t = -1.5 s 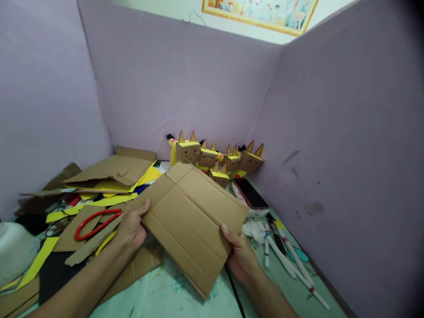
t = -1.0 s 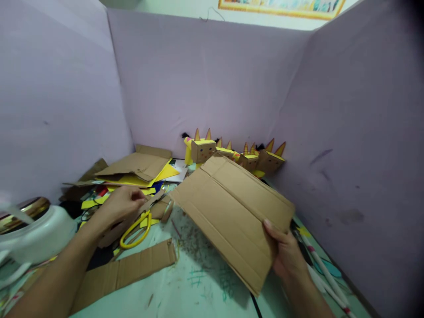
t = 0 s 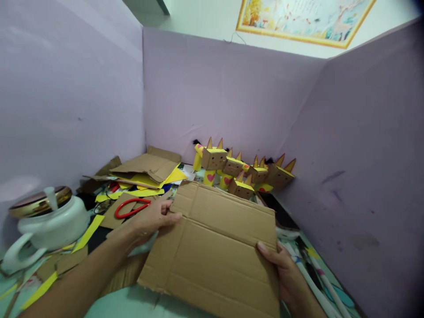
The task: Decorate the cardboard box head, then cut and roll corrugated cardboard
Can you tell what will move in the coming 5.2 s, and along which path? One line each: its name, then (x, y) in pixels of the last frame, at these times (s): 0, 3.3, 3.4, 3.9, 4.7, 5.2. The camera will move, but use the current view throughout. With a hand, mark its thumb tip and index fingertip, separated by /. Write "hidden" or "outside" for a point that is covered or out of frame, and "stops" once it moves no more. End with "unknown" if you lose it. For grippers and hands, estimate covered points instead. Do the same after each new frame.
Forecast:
cardboard sheet with printed characters: (213, 247) (214, 237) (214, 237) (214, 238) (220, 240) (222, 239)
left hand: (185, 217)/(186, 209) (185, 211)/(182, 205) (185, 211)/(182, 206) (185, 212)/(182, 206) (181, 205)/(174, 208) unknown
right hand: (258, 244)/(250, 236) (265, 236)/(254, 229) (264, 237)/(252, 228) (260, 244)/(250, 230) (254, 247)/(245, 230) (255, 246)/(245, 234)

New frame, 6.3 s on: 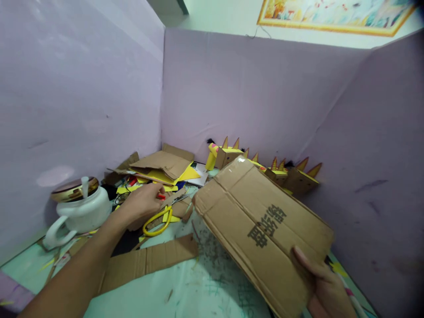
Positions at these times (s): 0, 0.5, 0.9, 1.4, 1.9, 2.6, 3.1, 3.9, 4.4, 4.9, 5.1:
cardboard sheet with printed characters: (260, 228) (262, 222) (247, 221) (243, 227) (243, 228) (243, 227) (244, 225) (272, 220) (264, 221) (223, 248) (221, 248)
scissors with red and yellow handles: (159, 212) (159, 212) (159, 212) (159, 212) (159, 212) (159, 212) (159, 212) (158, 205) (161, 196) (153, 201) (153, 201)
strip of clear tape: (240, 161) (246, 155) hidden hidden hidden hidden hidden hidden hidden (187, 186) (184, 186)
left hand: (165, 201)/(165, 198) (157, 216)/(164, 203) (183, 198)/(177, 190) (204, 216)/(197, 212) (204, 215)/(195, 211) (204, 217)/(196, 213) (203, 214)/(198, 209) (159, 217)/(165, 204) (159, 204)/(161, 204) (192, 220)/(194, 204) (189, 225)/(194, 203)
right hand: (289, 245)/(286, 234) (291, 244)/(290, 231) (288, 245)/(281, 229) (283, 248)/(273, 226) (284, 248)/(273, 231) (283, 247)/(273, 226) (282, 257)/(271, 227) (291, 245)/(295, 231) (291, 246)/(293, 228) (271, 268)/(255, 241) (268, 262)/(253, 239)

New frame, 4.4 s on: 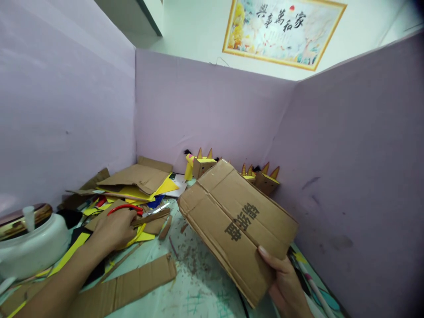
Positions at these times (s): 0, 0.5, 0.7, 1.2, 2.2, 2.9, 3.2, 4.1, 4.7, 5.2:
cardboard sheet with printed characters: (237, 225) (199, 261) (197, 261) (202, 264) (202, 270) (202, 258) (213, 249) (210, 245) (205, 223) (204, 226)
scissors with red and yellow handles: (134, 216) (126, 222) stops
strip of clear tape: hidden (161, 201) (158, 201) (163, 201) (171, 200) (209, 192) (223, 184) hidden hidden hidden
left hand: (132, 225)/(135, 225) (166, 237)/(170, 218) (163, 243)/(171, 218) (168, 247)/(176, 225) (166, 225)/(175, 222) (192, 220)/(194, 226) (202, 209)/(212, 208) (193, 178)/(199, 192) (185, 190)/(177, 200) (186, 189)/(175, 204)
right hand: (259, 245)/(262, 227) (241, 271)/(229, 247) (239, 265)/(228, 245) (240, 267)/(232, 247) (274, 243)/(258, 237) (211, 214)/(205, 206) (224, 203)/(216, 196) (210, 204)/(194, 185) (191, 224)/(187, 193) (198, 220)/(189, 193)

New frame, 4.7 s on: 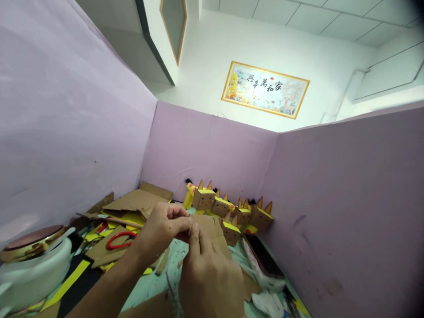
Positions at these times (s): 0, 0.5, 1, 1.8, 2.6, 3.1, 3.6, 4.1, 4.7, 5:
cardboard sheet with printed characters: (211, 252) (209, 254) (206, 254) (201, 288) (211, 292) (215, 301) (215, 305) (214, 308) (212, 315) (210, 315)
strip of clear tape: hidden hidden hidden hidden hidden hidden (221, 231) (219, 233) (213, 237) (206, 237)
left hand: (197, 221)/(190, 229) (197, 221)/(188, 233) (196, 216)/(193, 234) (206, 225)/(206, 233) (196, 219)/(196, 228) (218, 228)/(212, 236) (217, 228)/(215, 240) (212, 220)/(209, 234) (207, 220)/(203, 235) (197, 214)/(196, 229)
right hand: (198, 253)/(195, 223) (203, 249)/(196, 223) (206, 242)/(190, 227) (209, 239)/(192, 246) (222, 245)/(206, 245) (225, 246)/(218, 248) (221, 234)/(223, 246) (224, 240)/(224, 246) (217, 253)/(216, 252) (217, 251)/(216, 249)

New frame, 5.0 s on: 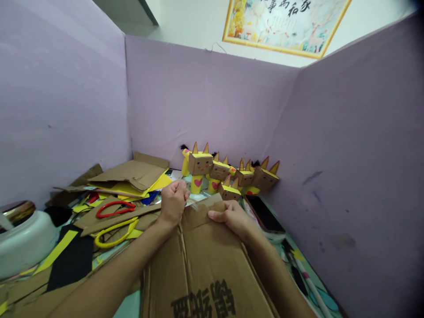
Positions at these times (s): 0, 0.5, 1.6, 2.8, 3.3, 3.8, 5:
cardboard sheet with printed characters: (202, 272) (188, 274) (234, 308) (199, 283) (199, 283) (199, 283) (202, 303)
long corrugated cardboard strip: (120, 284) (120, 284) (120, 284) (101, 288) (96, 240) hidden hidden
strip of clear tape: (197, 202) (181, 199) (127, 165) (141, 170) (113, 157) (135, 162) hidden
left hand: (186, 180)/(184, 195) (169, 169)/(169, 170) (117, 162)/(118, 157) (142, 157)/(142, 163) (92, 141)/(95, 128) (125, 151)/(128, 144) (189, 213)/(190, 206)
right hand: (208, 216)/(208, 214) (211, 218)/(213, 218) (264, 257)/(258, 255) (141, 277)/(141, 267) (141, 234)/(135, 232) (157, 164)/(154, 163) outside

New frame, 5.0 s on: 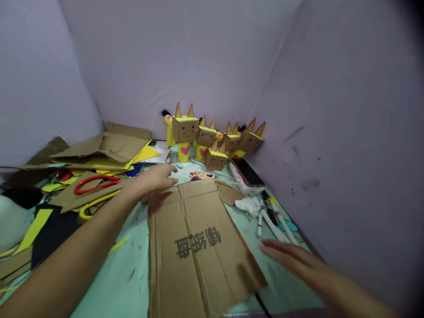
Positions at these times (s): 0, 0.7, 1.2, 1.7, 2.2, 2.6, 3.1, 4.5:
cardboard sheet with printed characters: (195, 246) (194, 223) (191, 225) (171, 240) (185, 249) (182, 257) (185, 264) (188, 240)
left hand: (177, 179)/(178, 173) (181, 165)/(182, 170) (154, 224)/(165, 201) (105, 273)/(142, 229) (194, 282)/(197, 257) (178, 307)/(189, 281) (167, 300)/(179, 292) (154, 277)/(154, 292)
right hand: (295, 298)/(269, 251) (199, 263)/(188, 239) (193, 249)/(184, 241) (218, 256)/(205, 267) (227, 264)/(205, 255) (203, 289)/(189, 271) (203, 275)/(190, 270) (200, 269)/(187, 274)

